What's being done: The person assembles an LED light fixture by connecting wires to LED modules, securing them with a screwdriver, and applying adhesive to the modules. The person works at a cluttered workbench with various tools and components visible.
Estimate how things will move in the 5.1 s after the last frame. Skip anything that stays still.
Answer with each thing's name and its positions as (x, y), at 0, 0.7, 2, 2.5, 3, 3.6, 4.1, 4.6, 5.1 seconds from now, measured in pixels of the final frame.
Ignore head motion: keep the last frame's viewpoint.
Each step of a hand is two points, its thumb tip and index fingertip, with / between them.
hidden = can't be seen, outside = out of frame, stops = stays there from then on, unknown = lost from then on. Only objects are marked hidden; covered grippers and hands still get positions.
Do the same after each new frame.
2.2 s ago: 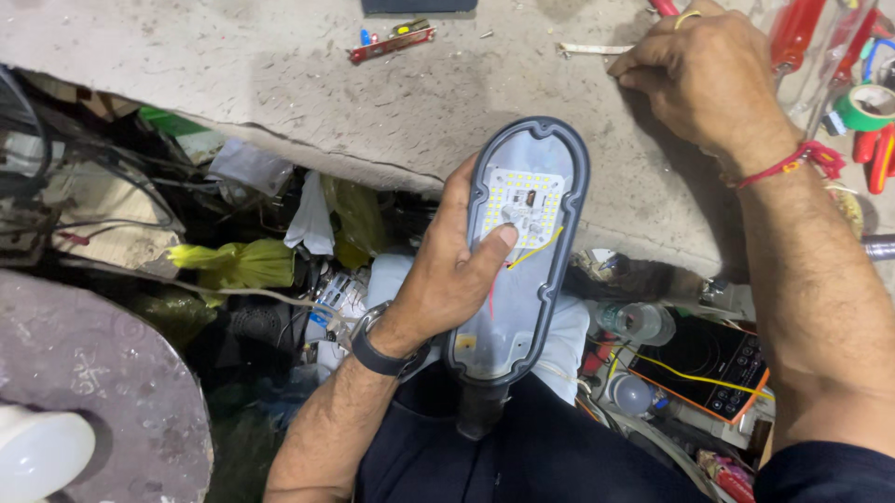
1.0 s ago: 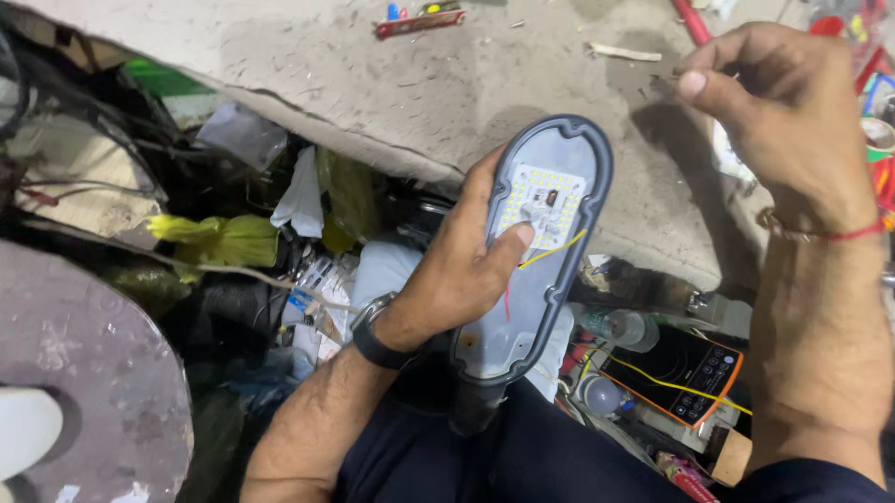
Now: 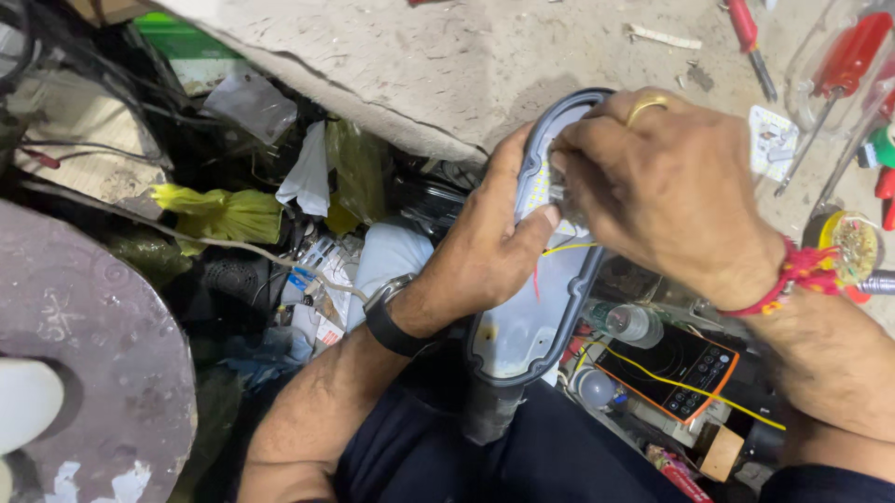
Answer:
grey oval lamp housing: (538, 251) (540, 263) (549, 237) (548, 237) (548, 249) stops
white LED module with red and yellow wires: (548, 196) (527, 209) (565, 187) stops
long screwdriver with translucent red handle: (835, 87) (835, 87) (808, 112) (800, 123) (783, 129) (766, 140) (758, 121) (761, 120) (749, 125)
left hand: (547, 213)/(537, 117) (551, 219)/(541, 138) (539, 209)/(529, 116) (538, 209)/(522, 119) (543, 216)/(529, 123) (542, 216)/(529, 125) (538, 215)/(526, 124) stops
right hand: (557, 165)/(570, 141) (531, 173)/(564, 162) (755, 125)/(763, 128) (739, 141)/(746, 135) (731, 128)/(737, 115) (723, 132)/(723, 111) (724, 139)/(720, 112) (732, 146)/(719, 109) (815, 194)/(750, 117)

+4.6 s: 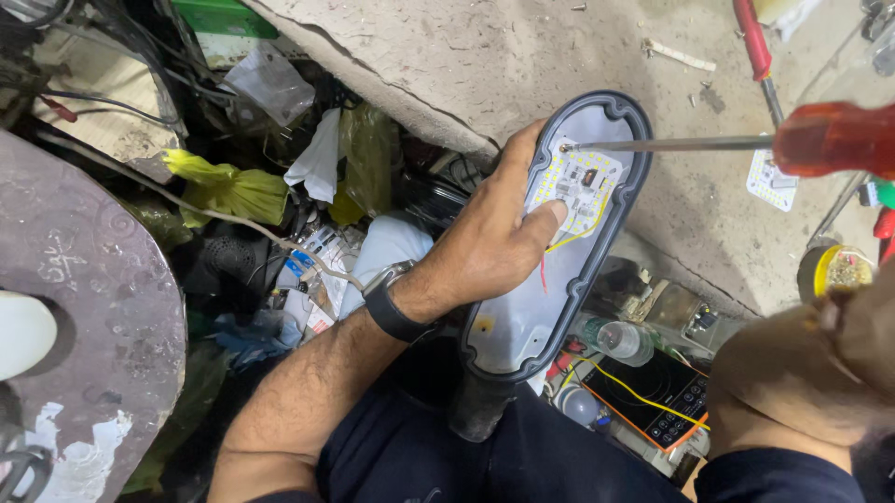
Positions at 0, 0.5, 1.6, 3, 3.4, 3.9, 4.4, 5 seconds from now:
grey oval lamp housing: (559, 240) (558, 241) (565, 231) (567, 232) (553, 231) (559, 252) (644, 196) (647, 104)
white LED module with red and yellow wires: (578, 189) (578, 188) (581, 185) (586, 181) (564, 188) (575, 203) (726, 145) (730, 61)
long screwdriver with translucent red handle: (778, 141) (766, 144) (770, 130) hidden hidden outside stops
small metal screw: (565, 147) (563, 147) (565, 143) (570, 137) (546, 148) (558, 162) hidden hidden
left hand: (551, 206)/(543, 118) (551, 209)/(544, 120) (547, 211)/(546, 115) (580, 204)/(565, 113) (553, 230)/(550, 136) (560, 247)/(568, 151) (644, 145)/(629, 123) (541, 155)/(534, 116)
right hand: (747, 168)/(736, 133) (825, 223)/(766, 141) (766, 163)/(761, 166) (783, 197)/(781, 193) (804, 182)/(800, 178) (811, 204)/(795, 199) (683, 264)/(634, 233) (706, 243)/(685, 229)

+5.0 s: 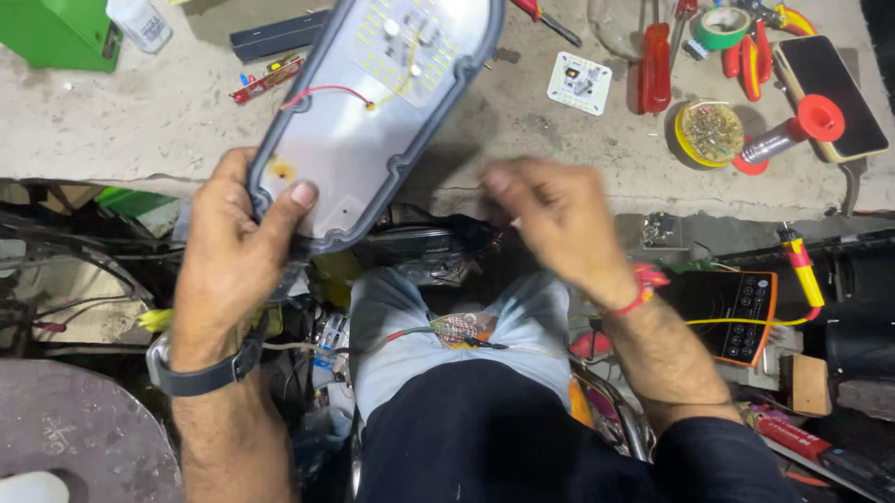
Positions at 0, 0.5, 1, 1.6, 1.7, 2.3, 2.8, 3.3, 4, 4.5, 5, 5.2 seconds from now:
grey oval lamp housing: (375, 109) (424, 107) (411, 105) (407, 97) (404, 98) (400, 97) (398, 96) (408, 104) (393, 110) (388, 93) stops
white LED module with red and yellow wires: (406, 49) (458, 63) (437, 71) (430, 63) (427, 63) (432, 66) (425, 60) (435, 71) (427, 73) (417, 62) stops
white square LED module: (579, 84) (632, 72) (359, 149) (360, 148) (360, 141) stops
left hand: (313, 188)/(300, 163) (342, 172)/(320, 121) (328, 177)/(313, 111) (332, 181)/(317, 117) (339, 181)/(317, 117) (346, 172)/(312, 140) (344, 170)/(312, 141) (344, 169)/(314, 133) (331, 162)/(296, 129) (319, 160)/(304, 120) (345, 164)/(301, 120) (344, 165)/(295, 119)
right hand: (502, 179)/(492, 175) (627, 111)/(629, 91) (359, 186)/(368, 165) (362, 185)/(362, 158) (360, 179)/(366, 153) (362, 180)/(359, 153) (360, 180)/(360, 153) (353, 185)/(345, 155) (429, 168)/(423, 144) (364, 163)/(357, 155) (363, 170)/(355, 155) (371, 173)/(362, 156)

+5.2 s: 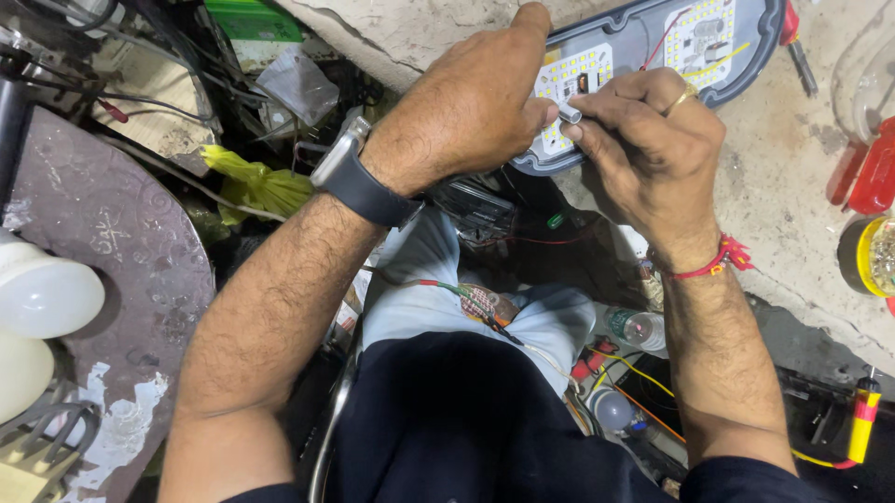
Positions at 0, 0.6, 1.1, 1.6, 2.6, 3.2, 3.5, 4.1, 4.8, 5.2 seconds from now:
grey oval lamp housing: (639, 59) (617, 70) (614, 70) (619, 51) (624, 47) (623, 48) (624, 54) (604, 72) (631, 61) (622, 57)
white LED module with red and yellow wires: (699, 42) (690, 30) (667, 29) (670, 11) (676, 1) (670, 6) (672, 12) (663, 33) (688, 26) (680, 24)
white square LED module: (575, 91) (563, 103) (562, 102) (567, 83) (572, 85) (571, 84) (573, 87) (555, 101) (579, 91) (570, 85)
long screwdriver with translucent red handle: (881, 161) (881, 161) (881, 161) (881, 161) (881, 161) (881, 161) (881, 161) (881, 161) (856, 158) (841, 157)
small metal screw: hidden hidden hidden (561, 134) (556, 128) (575, 129) (557, 129) (546, 146) (568, 141) (558, 136)
left hand: (544, 109)/(525, 36) (536, 122)/(512, 64) (533, 104)/(517, 48) (538, 97)/(527, 32) (543, 100)/(527, 34) (540, 100)/(524, 37) (539, 105)/(525, 41) (534, 121)/(505, 72) (544, 104)/(532, 35) (540, 99)/(526, 20)
right hand: (575, 132)/(586, 110) outside (771, 17)/outside (574, 139)/(584, 137) (558, 132)/(577, 128) (577, 125)/(589, 124) (569, 145)/(576, 129) (605, 161)/(640, 145) (889, 209)/(893, 192) (890, 200)/(863, 177)

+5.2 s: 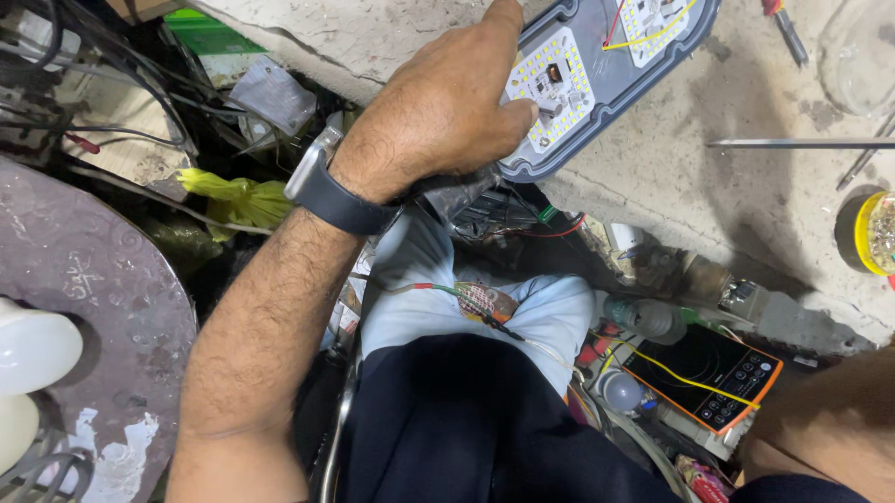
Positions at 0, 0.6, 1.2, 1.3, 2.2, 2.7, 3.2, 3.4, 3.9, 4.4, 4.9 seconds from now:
white LED module with red and yellow wires: (657, 22) (654, 17) (650, 20) (650, 20) (650, 16) (650, 17) (651, 8) (655, 13) (652, 14) (656, 12) (650, 5)
long screwdriver with translucent red handle: (825, 144) (812, 135) (808, 166) (802, 156) (784, 135) (764, 115) (759, 151) (767, 130) (754, 142) (766, 112) (766, 118)
left hand: (521, 105)/(501, 26) (522, 105)/(503, 30) (518, 109)/(500, 31) (518, 110)/(502, 35) (523, 107)/(504, 35) (519, 109)/(501, 40) (525, 110)/(503, 43) (524, 109)/(503, 44) (519, 109)/(501, 47) (522, 105)/(503, 39) (520, 105)/(496, 41)
right hand: (876, 186)/(847, 162) outside/(833, 156) outside/(832, 170) outside/(835, 154) (878, 186)/(849, 142) (869, 166)/(860, 101) outside/(877, 98) outside/(878, 106) (828, 174)/(867, 110) (851, 151)/(880, 69) outside

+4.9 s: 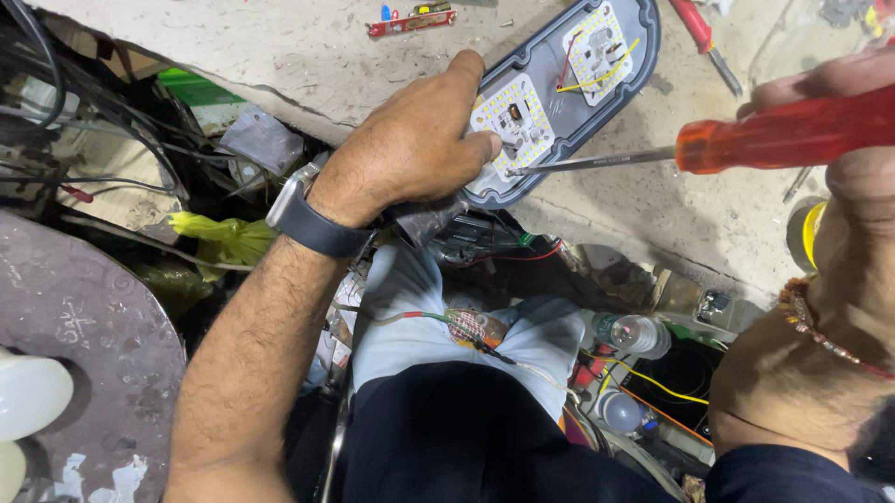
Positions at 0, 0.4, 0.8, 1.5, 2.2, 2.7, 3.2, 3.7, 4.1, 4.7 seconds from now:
grey oval lamp housing: (554, 95) (554, 99) (552, 96) (568, 113) (552, 97) (555, 93) (542, 95) (544, 91) (543, 95) (549, 99)
white LED module with red and yellow wires: (597, 53) (596, 60) (594, 57) (612, 77) (595, 55) (601, 51) (582, 55) (580, 50) (582, 52) (590, 57)
white square LED module: (512, 126) (514, 127) (510, 125) (524, 146) (509, 132) (510, 130) (501, 132) (502, 127) (501, 132) (505, 135)
long screwdriver with translucent red handle: (699, 148) (698, 158) (687, 156) (686, 182) (679, 179) (683, 180) (673, 166) (672, 169) (672, 171) (687, 168)
small metal screw: (510, 172) (510, 176) (508, 174) (520, 191) (504, 180) stops
left hand: (490, 142)/(466, 87) (487, 141)/(466, 90) (488, 141)/(465, 90) (504, 159)/(485, 108) (487, 147)/(461, 94) (486, 151)/(465, 95) (481, 151)/(460, 98) (475, 144)/(454, 94) (476, 149)/(453, 98) (479, 151)/(455, 104)
right hand: (827, 196)/(830, 129) (794, 177)/(800, 118) (793, 156)/(806, 101) (761, 213)/(787, 148) (753, 201)/(730, 143) (759, 209)/(756, 164) (788, 225)/(750, 187) unknown

